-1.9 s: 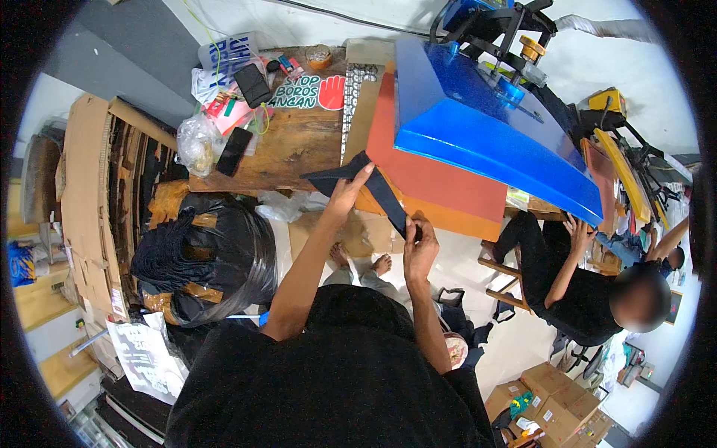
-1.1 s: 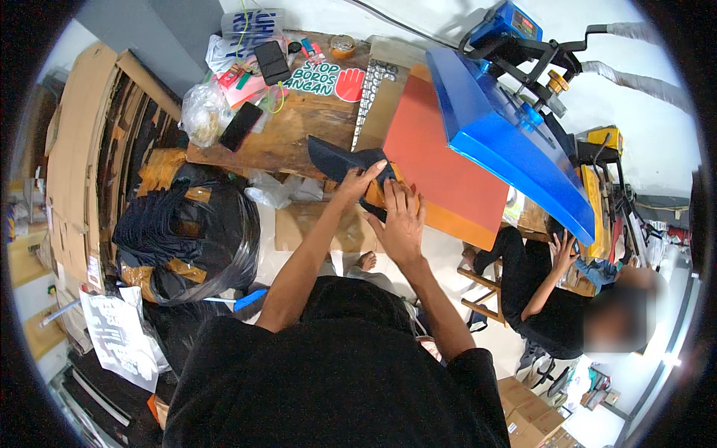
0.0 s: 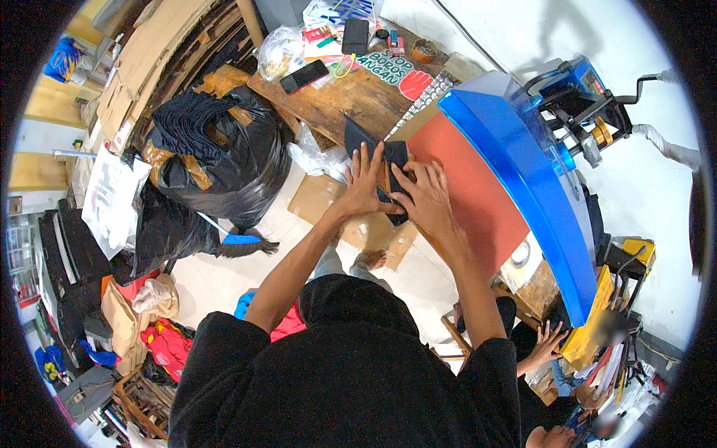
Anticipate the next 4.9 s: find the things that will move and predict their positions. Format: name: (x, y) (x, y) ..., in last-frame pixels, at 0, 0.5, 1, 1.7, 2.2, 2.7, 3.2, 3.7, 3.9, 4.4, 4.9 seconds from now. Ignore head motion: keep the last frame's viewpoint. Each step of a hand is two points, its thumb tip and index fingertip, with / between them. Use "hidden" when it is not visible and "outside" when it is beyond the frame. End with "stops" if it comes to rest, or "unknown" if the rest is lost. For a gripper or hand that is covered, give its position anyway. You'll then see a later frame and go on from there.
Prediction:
small green and red logo transfer: hidden hidden hidden hidden hidden hidden (467, 245) (402, 176) (403, 177) (400, 180) (419, 190)
left hand: (399, 213)/(380, 145) (403, 214)/(385, 146) (401, 217)/(384, 145) (377, 202)/(365, 135) unknown
right hand: (396, 195)/(396, 168) (394, 197)/(398, 170) (434, 214)/(452, 189) (522, 259)/(527, 258) (525, 252)/(532, 250) (538, 259)/(536, 259) (476, 258)/(475, 256) (407, 203)/(408, 193) (409, 204)/(407, 188) (408, 188)/(403, 164) (428, 185)/(431, 180)

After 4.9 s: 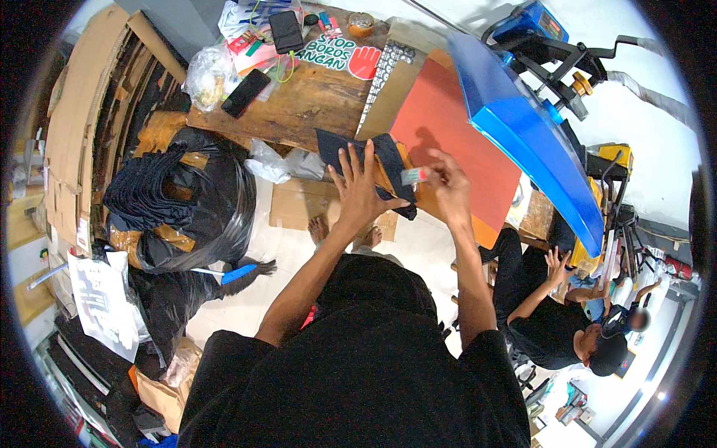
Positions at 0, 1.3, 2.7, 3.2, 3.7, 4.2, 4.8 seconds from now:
small green and red logo transfer: (416, 176) (392, 169) stops
left hand: (406, 206)/(367, 142) (393, 199)/(367, 143) (400, 201)/(362, 141) (400, 201)/(362, 141) unknown
right hand: (423, 169)/(423, 162) (391, 202)/(395, 180) (397, 201)/(393, 178) (398, 199)/(394, 179) (406, 184)/(398, 175) (405, 195)/(397, 177) (403, 176)/(400, 169)

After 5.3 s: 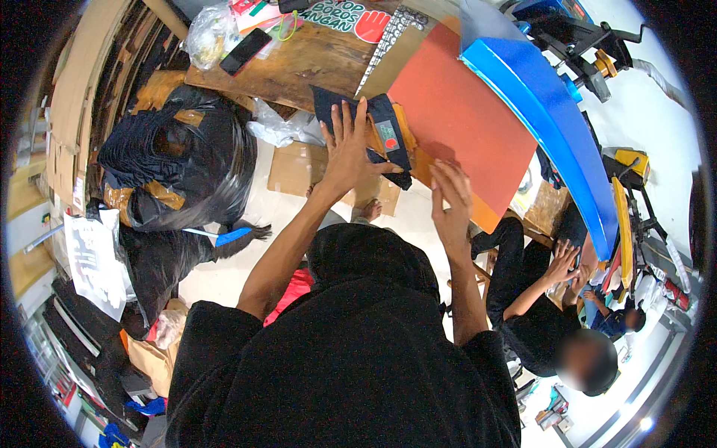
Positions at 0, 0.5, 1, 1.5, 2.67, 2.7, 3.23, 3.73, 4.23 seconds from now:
right hand: (437, 185)/(432, 169) (400, 165)/(390, 143) (399, 168)/(390, 144) (397, 152)/(392, 141) (396, 164)/(389, 142) (396, 163)/(389, 142) (412, 148)/(407, 138) (428, 203)/(423, 194) (447, 136)/(403, 159)

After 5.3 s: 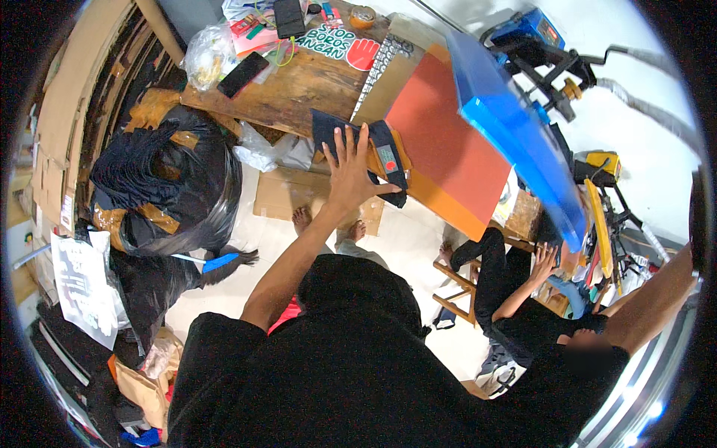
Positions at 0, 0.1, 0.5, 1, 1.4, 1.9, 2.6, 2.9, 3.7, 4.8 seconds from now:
navy visor cap: (362, 146) (363, 146) (347, 138) (348, 140) (348, 140) (348, 140) (348, 140) (348, 140) (347, 141) (357, 148)
blue heat press lid with lever handle: (502, 140) (500, 141) (447, 143) (443, 136) (447, 131) (467, 147) (447, 138) (453, 140) (453, 141) (521, 120)
left hand: (396, 192)/(363, 127) (400, 192)/(367, 127) (402, 194)/(365, 128) (345, 196)/(306, 163) (377, 317)/(494, 288) (573, 395)/(595, 385) (531, 162)/(512, 147) (546, 155)/(529, 146) (389, 194)/(355, 135) (396, 189)/(365, 129)

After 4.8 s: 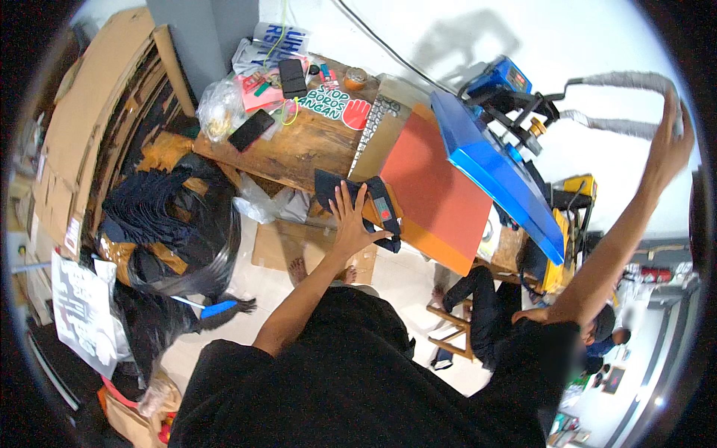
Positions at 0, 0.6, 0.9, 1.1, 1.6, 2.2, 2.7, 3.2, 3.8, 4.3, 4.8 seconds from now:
navy visor cap: (358, 202) (358, 199) (358, 198) (358, 199) (359, 200) (360, 202) (358, 200) (364, 205) (346, 193) stops
blue heat press lid with lever handle: (495, 170) (491, 170) (491, 170) (491, 170) (491, 170) (491, 170) (491, 170) (478, 181) (435, 186) (436, 188) (444, 193)
right hand: (663, 115)/(670, 112) (394, 215)/(387, 191) (394, 217)/(386, 192) (392, 215)/(385, 192) (396, 221)/(390, 196) (391, 222)/(382, 199) (538, 230)/(559, 200) (642, 150)/(657, 160) (446, 294)/(470, 290) (418, 287)/(433, 273) (406, 272)/(420, 265)

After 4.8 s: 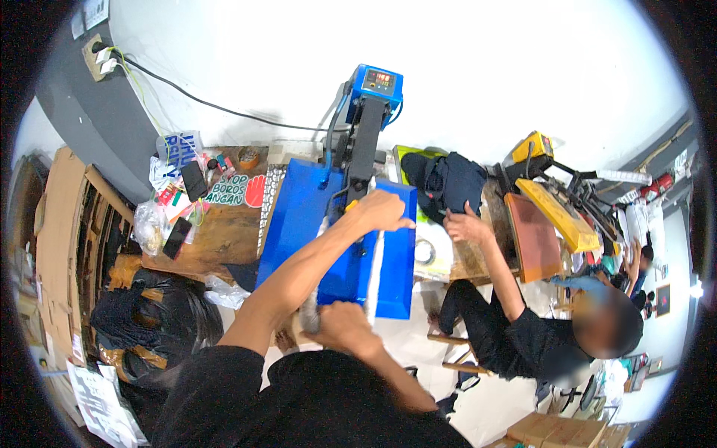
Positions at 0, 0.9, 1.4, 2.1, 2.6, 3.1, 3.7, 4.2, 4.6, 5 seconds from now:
navy visor cap: (243, 274) (243, 274) (273, 286) (230, 323) (341, 353) (422, 355) (493, 240) (460, 181) hidden hidden
small green and red logo transfer: hidden hidden (270, 275) (228, 325) (350, 373) (431, 376) hidden hidden hidden hidden
blue heat press lid with lever handle: (338, 237) (326, 239) (342, 227) (364, 209) stops
left hand: (415, 219)/(387, 215) (208, 237)/(226, 247) (259, 266)/(274, 263) (227, 319)/(242, 313) (329, 357)/(347, 359) (433, 356)/(441, 364) (431, 328)/(432, 324) (345, 360)/(346, 354) (317, 356)/(315, 351) (164, 340)/(160, 337)
right hand: (305, 334)/(326, 321) (308, 343)/(342, 320) unknown

